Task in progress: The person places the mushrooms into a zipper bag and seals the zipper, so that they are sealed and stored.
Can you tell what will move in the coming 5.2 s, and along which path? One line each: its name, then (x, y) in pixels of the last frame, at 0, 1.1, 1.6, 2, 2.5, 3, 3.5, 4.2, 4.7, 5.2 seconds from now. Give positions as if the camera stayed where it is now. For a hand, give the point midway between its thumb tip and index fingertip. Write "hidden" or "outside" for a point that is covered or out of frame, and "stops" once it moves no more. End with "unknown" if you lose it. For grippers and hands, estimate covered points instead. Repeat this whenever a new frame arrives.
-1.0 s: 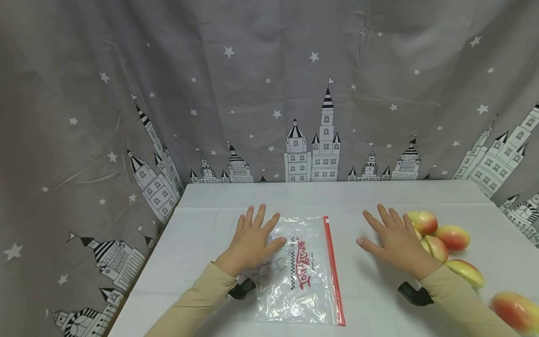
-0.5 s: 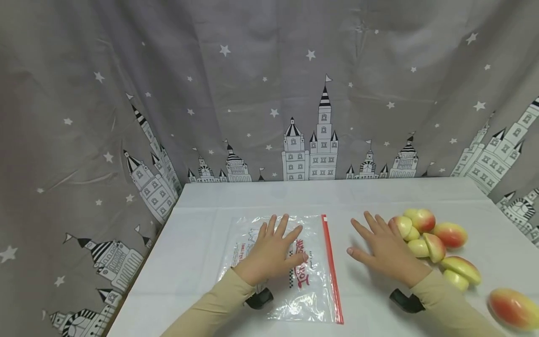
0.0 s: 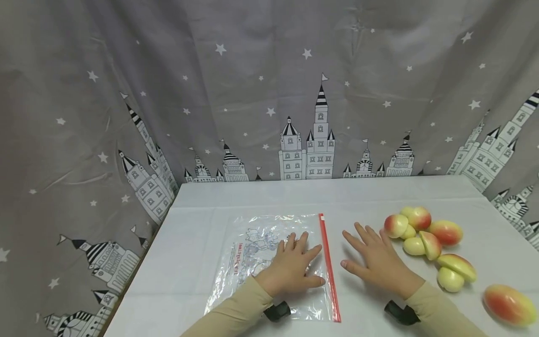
left hand: (313, 262) (316, 274) (319, 272) (319, 272) (315, 268) (316, 265) (315, 266) (309, 266) (310, 277) (309, 273)
right hand: (332, 246) (320, 272) (319, 272) (318, 275) stops

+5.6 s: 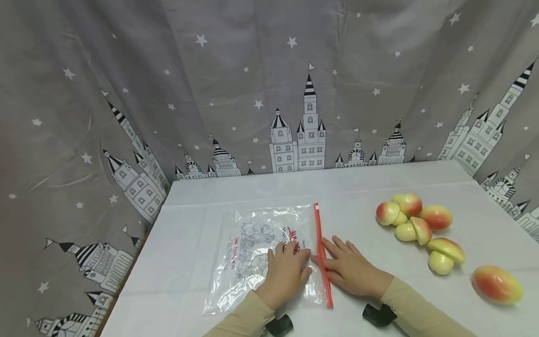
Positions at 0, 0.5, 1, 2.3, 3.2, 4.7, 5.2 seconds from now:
left hand: (299, 260) (295, 257) (294, 248) (308, 255) (298, 247) stops
right hand: (307, 266) (308, 266) (310, 267) (305, 264) (310, 265) (306, 262) (308, 255)

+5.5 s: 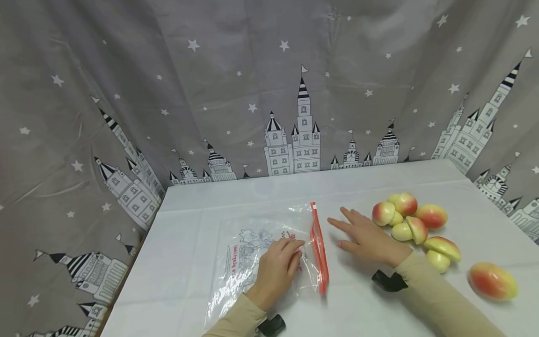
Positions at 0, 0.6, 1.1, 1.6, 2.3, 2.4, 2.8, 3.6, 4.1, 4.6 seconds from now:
small yellow and red toy mushroom: (387, 214) (387, 214) (384, 215) (384, 216) (381, 213) (377, 213) (361, 217) (341, 229) (329, 237) (320, 242)
right hand: (322, 230) (364, 203) (367, 208) (363, 210) (361, 209) (358, 209) (343, 213) (324, 227) (312, 237) (305, 241)

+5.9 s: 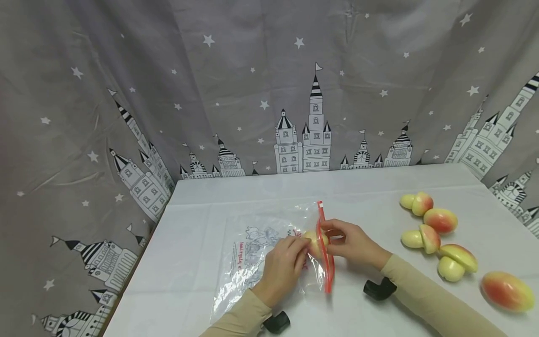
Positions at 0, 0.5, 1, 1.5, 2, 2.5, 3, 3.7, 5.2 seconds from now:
small yellow and red toy mushroom: (314, 243) (310, 243) (296, 240) (288, 238) (281, 235) stops
right hand: (311, 237) (307, 238) (297, 240) (289, 239) (281, 239) (303, 236) (365, 218) (416, 215) (407, 232)

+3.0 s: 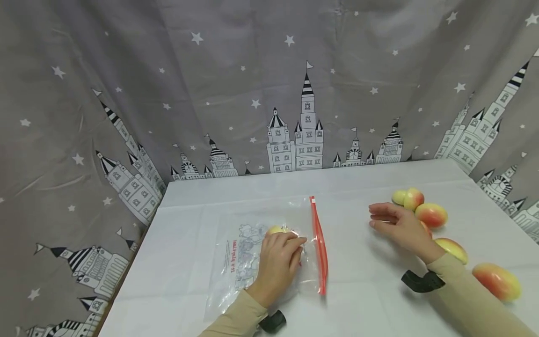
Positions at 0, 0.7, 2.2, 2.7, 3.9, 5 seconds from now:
small yellow and red toy mushroom: (424, 230) (424, 230) (415, 234) (412, 233) (408, 229) (373, 227)
right hand: (358, 215) (408, 211) (399, 227) (397, 231) (395, 227) (363, 225)

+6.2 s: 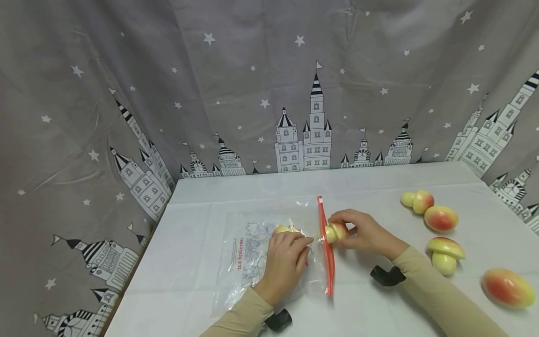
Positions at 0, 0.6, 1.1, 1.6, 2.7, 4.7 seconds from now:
small yellow and red toy mushroom: (283, 232) (283, 232) (283, 232) (283, 232) (271, 233) (249, 227)
small yellow and red toy mushroom: (334, 232) (321, 236) (312, 238) (311, 239) (292, 234) hidden
right hand: (323, 232) (313, 229) (311, 229) (314, 237) (290, 234) unknown

